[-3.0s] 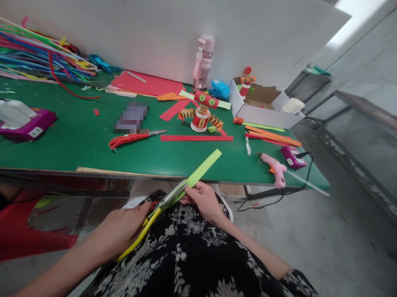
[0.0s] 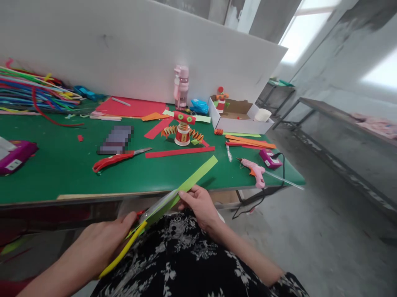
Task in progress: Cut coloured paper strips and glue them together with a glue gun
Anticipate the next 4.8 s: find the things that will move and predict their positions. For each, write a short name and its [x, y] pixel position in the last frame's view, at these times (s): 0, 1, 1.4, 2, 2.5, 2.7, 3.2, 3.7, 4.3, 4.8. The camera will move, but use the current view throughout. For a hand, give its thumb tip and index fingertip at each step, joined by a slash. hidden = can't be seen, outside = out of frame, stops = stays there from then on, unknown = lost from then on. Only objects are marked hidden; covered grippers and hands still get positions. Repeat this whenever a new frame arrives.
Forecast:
scissors with yellow and red handles: [143, 220] [151, 217] [153, 217] [152, 216] [153, 216] [153, 216] [153, 216] [155, 217] [155, 216] [159, 214]
wide light green paper strip: [185, 186] [185, 189] [186, 189] [184, 190] [184, 191] [184, 191] [182, 194] [182, 195] [181, 196] [180, 197]
left hand: [125, 235]/[136, 222] [132, 231]/[144, 221] [130, 233]/[145, 219] [133, 234]/[143, 221] [131, 235]/[146, 220] [128, 236]/[145, 219] [129, 240]/[144, 220] [129, 235]/[148, 221] [133, 235]/[148, 221] [142, 231]/[152, 220]

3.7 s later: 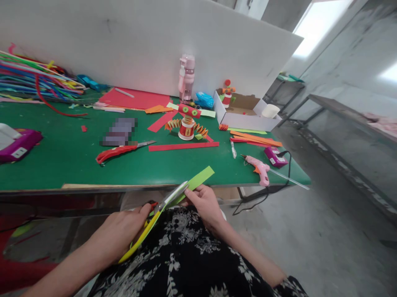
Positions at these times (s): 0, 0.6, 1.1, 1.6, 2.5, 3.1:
scissors with yellow and red handles: [158, 210] [158, 209] [161, 207] [162, 207] [163, 206] [165, 206]
wide light green paper strip: [185, 190] [184, 191] [184, 192] [183, 193] [181, 197] [182, 197]
left hand: [133, 226]/[150, 213] [136, 226]/[150, 213] [144, 223]/[154, 212] [143, 221]/[153, 213] [149, 222]/[158, 211] [151, 222]/[158, 213]

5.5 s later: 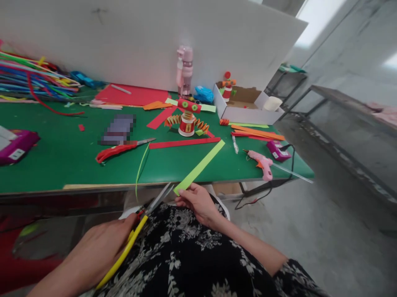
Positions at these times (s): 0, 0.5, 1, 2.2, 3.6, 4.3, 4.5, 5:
wide light green paper strip: [200, 167] [198, 167] [197, 167] [195, 171] [193, 176] [191, 179] stops

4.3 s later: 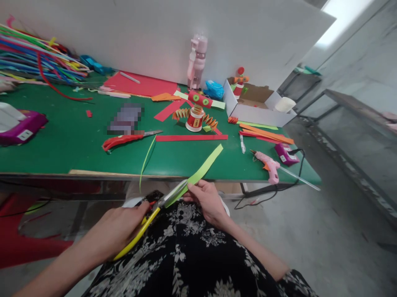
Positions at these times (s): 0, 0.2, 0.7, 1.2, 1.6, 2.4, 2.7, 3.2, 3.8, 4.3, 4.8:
scissors with yellow and red handles: [156, 206] [159, 204] [159, 205] [156, 206] [161, 205] [157, 207] [160, 205] [163, 204] [157, 205] [165, 197] [163, 200]
wide light green paper strip: [196, 176] [195, 176] [195, 177] [194, 178] [193, 180] [191, 182] [191, 182] [192, 182] [193, 180] [200, 176] [199, 177]
left hand: [143, 219]/[149, 211] [148, 216]/[150, 213] [145, 219]/[153, 210] [142, 218]/[148, 212] [150, 215]/[152, 213] [143, 217]/[150, 209] [149, 215]/[150, 213] [151, 215]/[155, 208] [142, 215]/[150, 206] [152, 209]/[155, 204] [149, 213]/[156, 203]
right hand: [185, 182]/[184, 185] [182, 185]/[182, 187] [182, 185]/[182, 188] [187, 180]/[185, 183] [184, 183]/[183, 185] [189, 179]/[188, 183] [186, 182]/[185, 183] [186, 182]/[185, 183] [194, 178]/[195, 180] [192, 179]/[193, 181] [192, 181]/[192, 182]

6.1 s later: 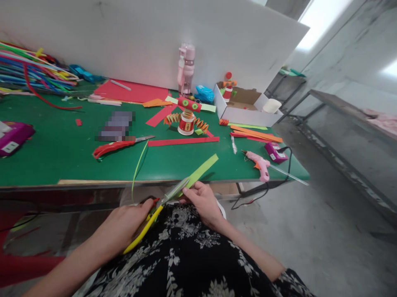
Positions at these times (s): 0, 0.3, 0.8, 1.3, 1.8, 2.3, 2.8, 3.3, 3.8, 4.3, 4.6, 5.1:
wide light green paper strip: [189, 182] [189, 183] [188, 183] [187, 184] [184, 187] [184, 187] [185, 187] [183, 189] [183, 189] [185, 191] [185, 192] [183, 194]
left hand: [145, 218]/[152, 208] [144, 220]/[150, 211] [148, 217]/[153, 212] [145, 220]/[153, 211] [151, 217]/[154, 213] [148, 219]/[155, 211] [146, 221]/[153, 213] [153, 215]/[155, 213] [151, 218]/[156, 211] [148, 218]/[154, 212] [150, 217]/[154, 212] [153, 214]/[157, 210]
right hand: [180, 187]/[182, 187] [189, 179]/[188, 184] [184, 183]/[183, 186] [186, 182]/[184, 185] [183, 185]/[182, 187] [184, 185]/[181, 187] [191, 179]/[189, 182] [184, 184]/[182, 187] [185, 183]/[184, 187] [191, 179]/[191, 186] [188, 182]/[190, 187] [187, 184]/[188, 189]

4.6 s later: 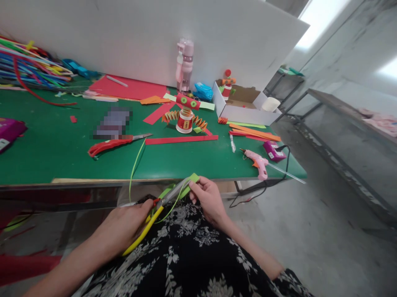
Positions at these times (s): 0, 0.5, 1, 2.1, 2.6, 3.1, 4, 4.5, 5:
scissors with yellow and red handles: [160, 204] [164, 200] [165, 201] [166, 202] [75, 168] [38, 148] [40, 158] stops
wide light green paper strip: [183, 191] [181, 192] [180, 192] [180, 193] [281, 222] [279, 202] [256, 192] [261, 193] [218, 151]
left hand: [148, 216]/[152, 211] [151, 213]/[155, 208] [153, 215]/[157, 208] [151, 215]/[157, 207] [75, 189]/[71, 186] [42, 154]/[33, 162] unknown
right hand: [187, 181]/[188, 186] [186, 182]/[186, 188] [183, 183]/[184, 188] [184, 184]/[184, 189] [284, 202]/[278, 204] [286, 201]/[286, 204] [271, 183]/[262, 183] [285, 178]/[274, 181] [197, 98]/[216, 103]

